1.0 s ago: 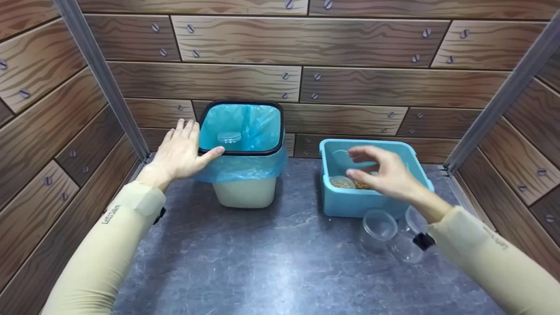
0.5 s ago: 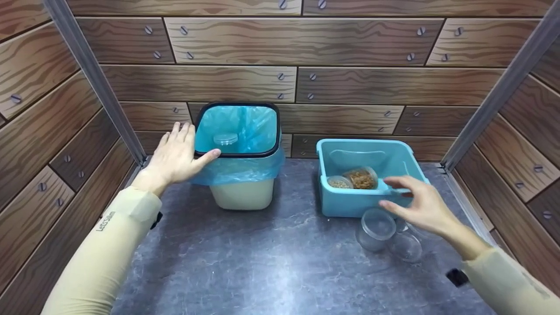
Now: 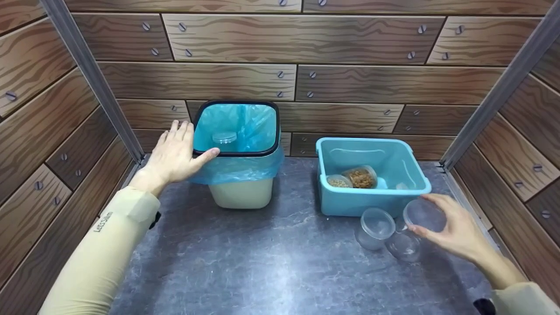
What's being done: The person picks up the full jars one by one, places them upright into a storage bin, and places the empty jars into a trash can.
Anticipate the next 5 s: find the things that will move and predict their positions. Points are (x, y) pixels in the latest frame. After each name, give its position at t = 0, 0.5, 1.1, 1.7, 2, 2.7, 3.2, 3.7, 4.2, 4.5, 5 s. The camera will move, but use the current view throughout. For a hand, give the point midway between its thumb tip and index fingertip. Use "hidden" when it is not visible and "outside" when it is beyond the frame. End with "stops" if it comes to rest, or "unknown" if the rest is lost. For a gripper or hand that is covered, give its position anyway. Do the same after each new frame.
large empty clear plastic jar with lid: (415, 230) (415, 232) (424, 229) (390, 181) (341, 147) (251, 104) (238, 122) (234, 133) hidden hidden hidden
right hand: (418, 214) (427, 219) (435, 216) (396, 167) (349, 132) (260, 91) (246, 114) (245, 126) (253, 124) (274, 133) (308, 170)

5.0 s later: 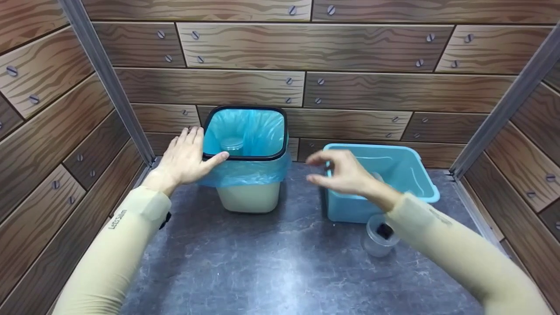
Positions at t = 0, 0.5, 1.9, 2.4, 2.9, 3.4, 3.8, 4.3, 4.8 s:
small empty clear plastic jar with lid: (381, 237) (381, 237) (381, 235) (378, 240) (363, 228) (336, 169) (300, 124) (252, 129) (241, 145)
right hand: (315, 176) (350, 211) (385, 230) (381, 233) (364, 220) (338, 165) (302, 121) (259, 123) (257, 128)

